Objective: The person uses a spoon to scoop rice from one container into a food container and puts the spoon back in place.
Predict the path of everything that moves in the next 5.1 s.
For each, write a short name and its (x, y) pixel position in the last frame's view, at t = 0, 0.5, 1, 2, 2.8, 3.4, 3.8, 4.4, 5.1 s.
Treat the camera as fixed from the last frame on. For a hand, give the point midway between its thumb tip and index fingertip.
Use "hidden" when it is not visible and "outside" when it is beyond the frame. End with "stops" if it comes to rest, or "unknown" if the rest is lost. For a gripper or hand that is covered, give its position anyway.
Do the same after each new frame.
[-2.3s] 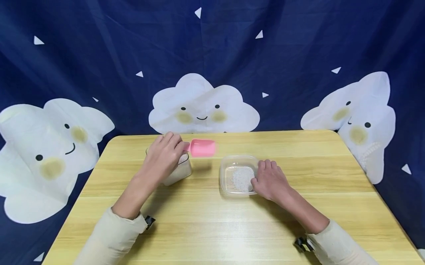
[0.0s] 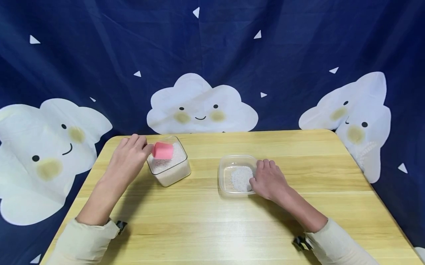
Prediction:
left hand: (143, 146) (147, 149) (151, 155) (154, 156) (152, 156) (149, 157) (148, 158) (148, 157) (153, 155)

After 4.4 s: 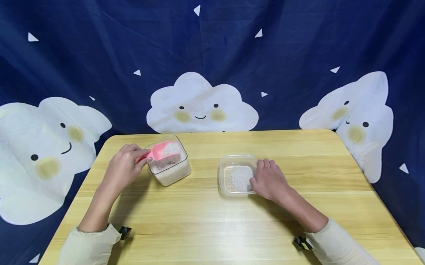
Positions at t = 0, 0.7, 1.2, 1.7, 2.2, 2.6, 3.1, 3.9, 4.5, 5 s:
pink plastic scoop: (163, 151) (168, 148) (179, 147) (192, 148) (204, 150) (213, 154) (222, 158) (225, 162) (226, 164) (228, 165)
left hand: (148, 156) (153, 154) (164, 153) (178, 152) (190, 154) (199, 156) (208, 158) (212, 161) (213, 162) (217, 160)

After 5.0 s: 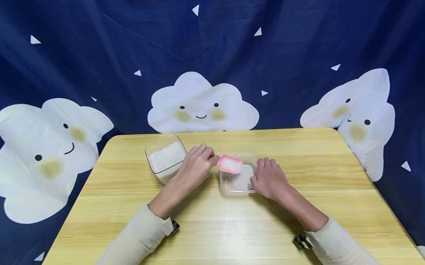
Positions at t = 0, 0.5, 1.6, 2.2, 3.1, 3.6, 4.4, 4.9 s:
pink plastic scoop: (228, 164) (231, 164) (230, 163) (223, 157) (211, 150) (200, 149) (183, 147) (171, 146)
left hand: (217, 159) (219, 157) (219, 156) (209, 152) (195, 147) (184, 146) (166, 145) (153, 146)

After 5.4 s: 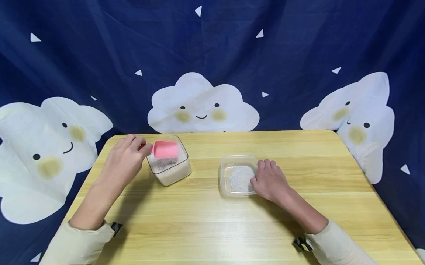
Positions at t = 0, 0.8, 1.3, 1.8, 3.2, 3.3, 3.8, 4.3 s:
left hand: (143, 147) (138, 146) (148, 146) (155, 149) (154, 152) (154, 153) (153, 154) (153, 156)

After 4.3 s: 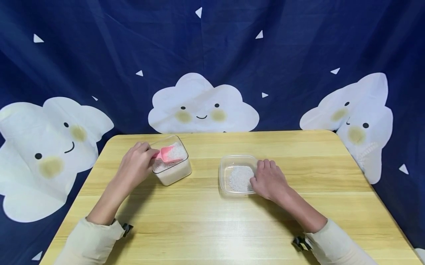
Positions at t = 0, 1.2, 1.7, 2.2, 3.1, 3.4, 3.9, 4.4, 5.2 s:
pink plastic scoop: (169, 154) (165, 154) (164, 152) (167, 150) (181, 145) (186, 145) (192, 145) (199, 148) (210, 154)
left hand: (153, 156) (150, 158) (151, 156) (153, 156) (167, 151) (171, 150) (178, 150) (185, 153) (197, 157)

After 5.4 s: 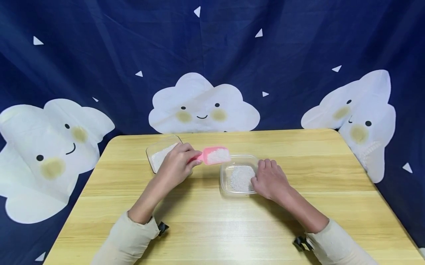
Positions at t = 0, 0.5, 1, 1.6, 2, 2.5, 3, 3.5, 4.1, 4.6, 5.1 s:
pink plastic scoop: (214, 156) (219, 158) (223, 160) (226, 162) (227, 163) (228, 164) (228, 163) (228, 163) (228, 164) (227, 164) (224, 161)
left hand: (200, 158) (205, 160) (209, 161) (213, 162) (215, 162) (215, 161) (216, 161) (217, 159) (216, 158) (215, 158) (210, 157)

